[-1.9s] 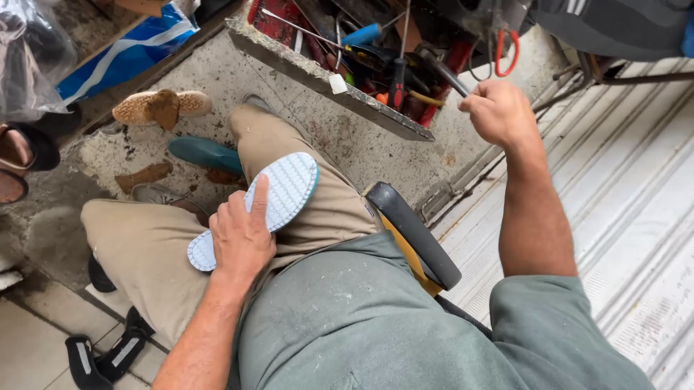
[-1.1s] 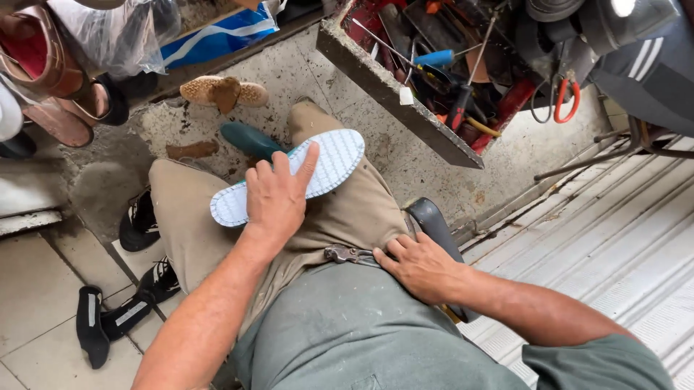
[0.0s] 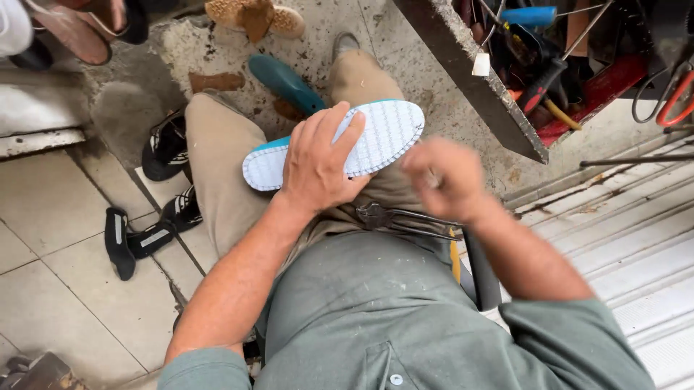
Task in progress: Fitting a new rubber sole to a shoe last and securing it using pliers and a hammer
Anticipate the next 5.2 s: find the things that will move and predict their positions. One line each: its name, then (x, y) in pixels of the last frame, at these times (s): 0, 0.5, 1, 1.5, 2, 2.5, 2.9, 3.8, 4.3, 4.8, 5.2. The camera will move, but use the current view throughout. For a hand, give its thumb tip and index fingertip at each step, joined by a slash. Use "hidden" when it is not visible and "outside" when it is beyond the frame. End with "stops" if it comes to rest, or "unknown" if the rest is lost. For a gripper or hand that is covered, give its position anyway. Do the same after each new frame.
white stitched sole: (334, 146) (320, 166) (321, 173) (312, 174) (324, 174) (317, 168) (322, 169) (353, 177) (348, 176) (342, 158) (346, 152)
teal plastic shoe last: (331, 141) (330, 156) (334, 163) (343, 164) (320, 166) (314, 160) (320, 161) (349, 170) (344, 168) (332, 152) (339, 149)
left hand: (362, 171)/(360, 119) (333, 174)/(358, 145) (363, 196)/(372, 159) (363, 189)/(359, 151) (374, 182)/(363, 141) (376, 181)/(357, 133) (374, 182)/(360, 137) (385, 187)/(382, 149) (386, 190)/(377, 147) (392, 168)/(390, 140) (388, 159)/(388, 136)
right hand: (419, 158)/(408, 164) (404, 236)/(408, 233) (428, 225)/(425, 228) (461, 200)/(459, 204) (384, 159)/(398, 158) (372, 153)/(391, 152) (385, 154)/(400, 140) (424, 173)/(454, 123) (417, 169)/(442, 122) (415, 162)/(431, 130) (418, 158)/(430, 129)

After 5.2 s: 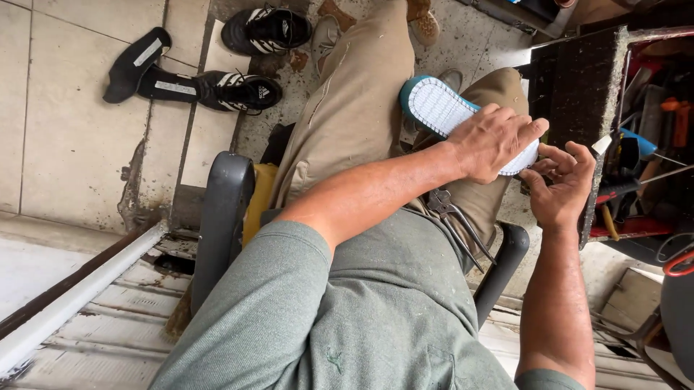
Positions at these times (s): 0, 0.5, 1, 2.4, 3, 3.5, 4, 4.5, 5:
metal lasting pliers: (455, 220) (455, 220) (455, 220) (455, 220) (455, 220) (455, 220) (451, 211) (474, 229) (524, 164)
white stitched sole: (473, 128) (491, 132) (511, 144) (472, 126) (467, 123) (497, 128) (483, 122) (463, 117) (461, 113)
teal plastic shoe last: (470, 121) (493, 123) (516, 135) (469, 118) (470, 114) (502, 121) (486, 113) (465, 108) (463, 106)
left hand: (503, 156)/(539, 132) (499, 189)/(545, 129) (495, 179)/(539, 136) (509, 158)/(535, 130) (503, 164)/(538, 127) (498, 166)/(540, 129) (491, 163)/(529, 123) (485, 161)/(519, 115) (486, 160)/(518, 111)
right hand: (523, 173)/(565, 152) (537, 175)/(579, 158) (543, 187)/(586, 168) (523, 174)/(563, 160) (523, 173)/(564, 156) (527, 169)/(558, 162) (478, 223)/(494, 217) (478, 264)/(480, 249) (511, 205)/(542, 180)

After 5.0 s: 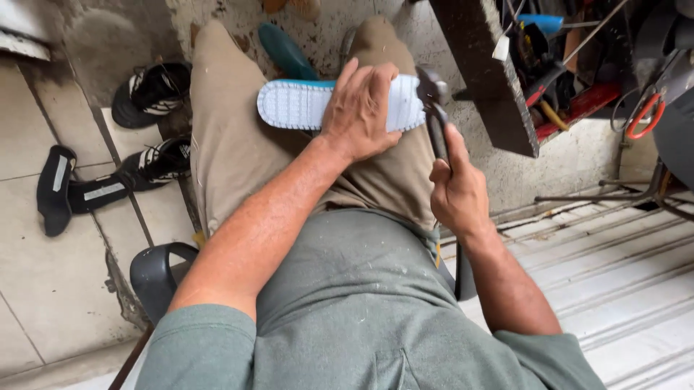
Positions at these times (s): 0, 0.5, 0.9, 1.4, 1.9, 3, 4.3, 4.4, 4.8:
metal lasting pliers: (436, 117) (427, 117) (443, 125) (406, 216) (406, 207) stops
white stitched sole: (345, 104) (348, 103) (347, 98) (356, 106) (343, 91) (333, 95) (340, 112) (337, 112) (330, 112)
teal plastic shoe last: (343, 96) (346, 96) (344, 91) (355, 90) (342, 80) (331, 100) (325, 101) (318, 100) (320, 93)
left hand: (396, 132)/(392, 78) (398, 129)/(394, 75) (396, 127)/(393, 74) (301, 132)/(319, 95) (298, 130)/(292, 87) (300, 135)/(267, 79) (312, 152)/(260, 66) stops
right hand: (439, 166)/(454, 131) (440, 165)/(446, 131) (434, 165)/(436, 138) (446, 260)/(434, 239) outside (303, 102)/(319, 93) (330, 143)/(337, 123) (328, 148)/(336, 120) (325, 144)/(331, 117)

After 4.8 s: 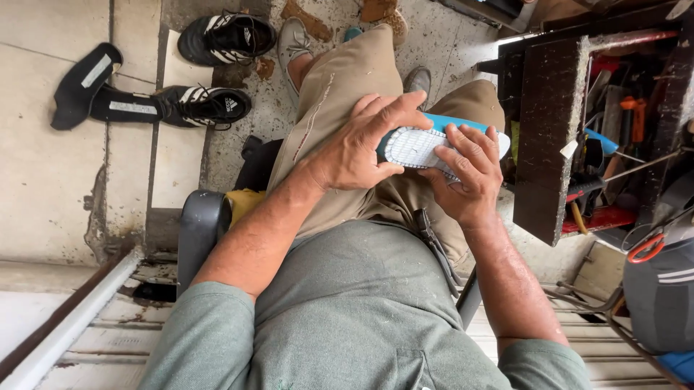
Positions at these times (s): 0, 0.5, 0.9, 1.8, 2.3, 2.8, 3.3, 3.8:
metal lasting pliers: (434, 243) (431, 251) (440, 250) (438, 141) (430, 157) (430, 245) (436, 240) (436, 240)
white stitched sole: (445, 147) (459, 148) (465, 151) (463, 143) (462, 150) (454, 132) (563, 106) hidden
teal plastic shoe last: (445, 129) (456, 134) (463, 143) (463, 131) (462, 137) (446, 127) (553, 179) (276, 41)
left hand: (406, 176)/(422, 92) (402, 157)/(414, 103) (411, 155)/(421, 107) (408, 152)/(416, 101) (409, 154)/(416, 104) (442, 148)/(480, 117) (536, 224)/(528, 126) (290, 120)/(255, 44)
right hand: (417, 170)/(436, 150) (448, 277)/(444, 254) (453, 279)/(451, 268) (446, 197)/(457, 164) (438, 202)/(458, 172) (447, 286)/(438, 265) (469, 288)/(480, 195) (407, 213)/(413, 162)

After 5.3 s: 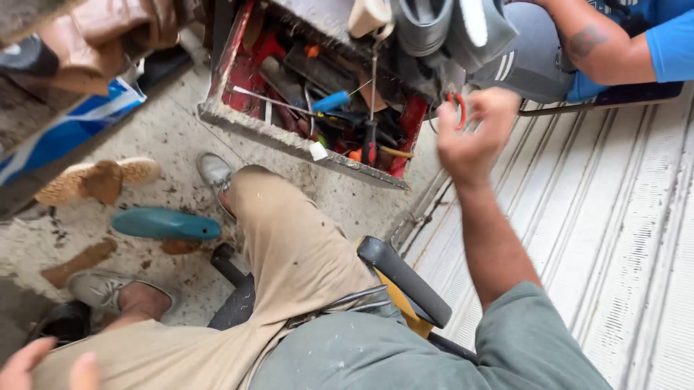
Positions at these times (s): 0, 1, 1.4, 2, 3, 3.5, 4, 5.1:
metal lasting pliers: (336, 304) (336, 304) hidden hidden hidden hidden (341, 309) (350, 298)
teal plastic shoe last: (166, 224) (166, 224) (155, 231) (133, 237) (241, 303) (250, 296) (259, 294) (249, 272)
white stitched sole: hidden outside outside outside (176, 330) (197, 339) (257, 289) (253, 270)
left hand: (109, 346)/(68, 330) outside outside outside (222, 350)/(140, 339) (240, 349)/(185, 317) (259, 289)/(285, 243) (237, 276)/(267, 237)
right hand: (440, 106)/(457, 106) (176, 228)/(173, 212) (191, 248)/(191, 227) (168, 242)/(179, 228) (282, 374)/(246, 319) (312, 383)/(290, 373) (371, 305)/(374, 299) (276, 56)/(282, 63)

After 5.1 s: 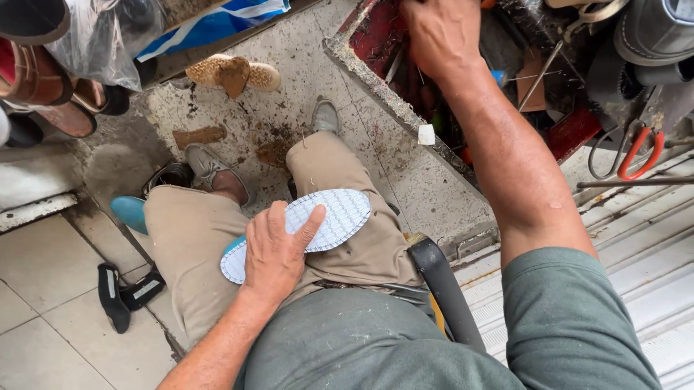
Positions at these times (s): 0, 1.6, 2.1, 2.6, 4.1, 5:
teal plastic shoe last: (291, 234) (285, 248) (292, 271) (287, 254) (308, 265) (306, 266)
white stitched sole: (296, 233) (292, 245) (240, 259) (292, 259) (306, 267) (306, 266)
left hand: (282, 229)/(320, 211) (295, 252)/(316, 219) (285, 265)/(254, 236) (334, 267)/(326, 239) (336, 274)/(327, 249) (336, 271)/(325, 250)

